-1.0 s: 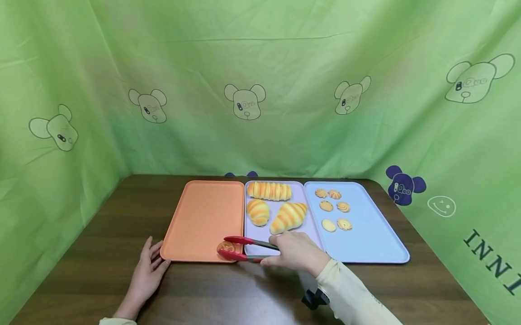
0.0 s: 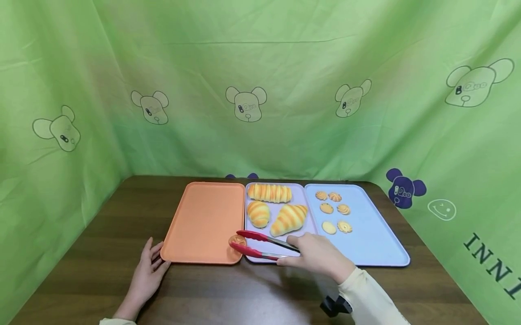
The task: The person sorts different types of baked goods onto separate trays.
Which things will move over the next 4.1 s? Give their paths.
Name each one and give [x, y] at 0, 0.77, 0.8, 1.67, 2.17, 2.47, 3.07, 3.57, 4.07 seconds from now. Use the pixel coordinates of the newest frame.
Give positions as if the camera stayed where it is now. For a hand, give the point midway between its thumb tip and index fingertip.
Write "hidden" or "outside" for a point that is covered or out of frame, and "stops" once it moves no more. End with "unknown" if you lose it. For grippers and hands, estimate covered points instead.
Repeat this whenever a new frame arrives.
red-tipped metal tongs: [268, 248] [292, 246] [293, 246] [336, 250] [357, 253] [363, 255] [367, 256] [343, 253] [295, 267]
brown palmier cookie: [238, 242] [262, 235] [262, 236] [305, 234] [327, 237] [332, 240] [335, 243] stops
right hand: [297, 257] [323, 259] [324, 259] [367, 266] [387, 269] [393, 272] [396, 272] [372, 268] [327, 279]

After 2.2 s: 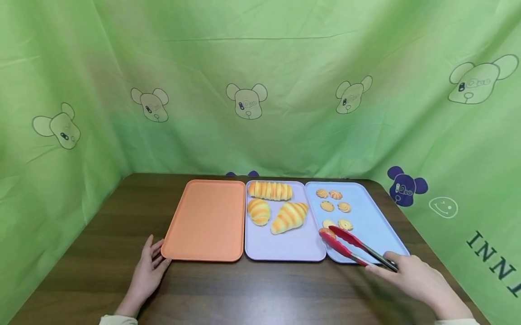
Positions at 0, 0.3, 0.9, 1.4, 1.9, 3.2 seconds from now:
red-tipped metal tongs: [358, 251] [364, 253] [368, 254] [344, 251] [295, 264] hidden
brown palmier cookie: [327, 235] [333, 238] [335, 241] stops
right hand: [389, 267] [395, 270] [397, 270] [373, 266] [327, 277] unknown

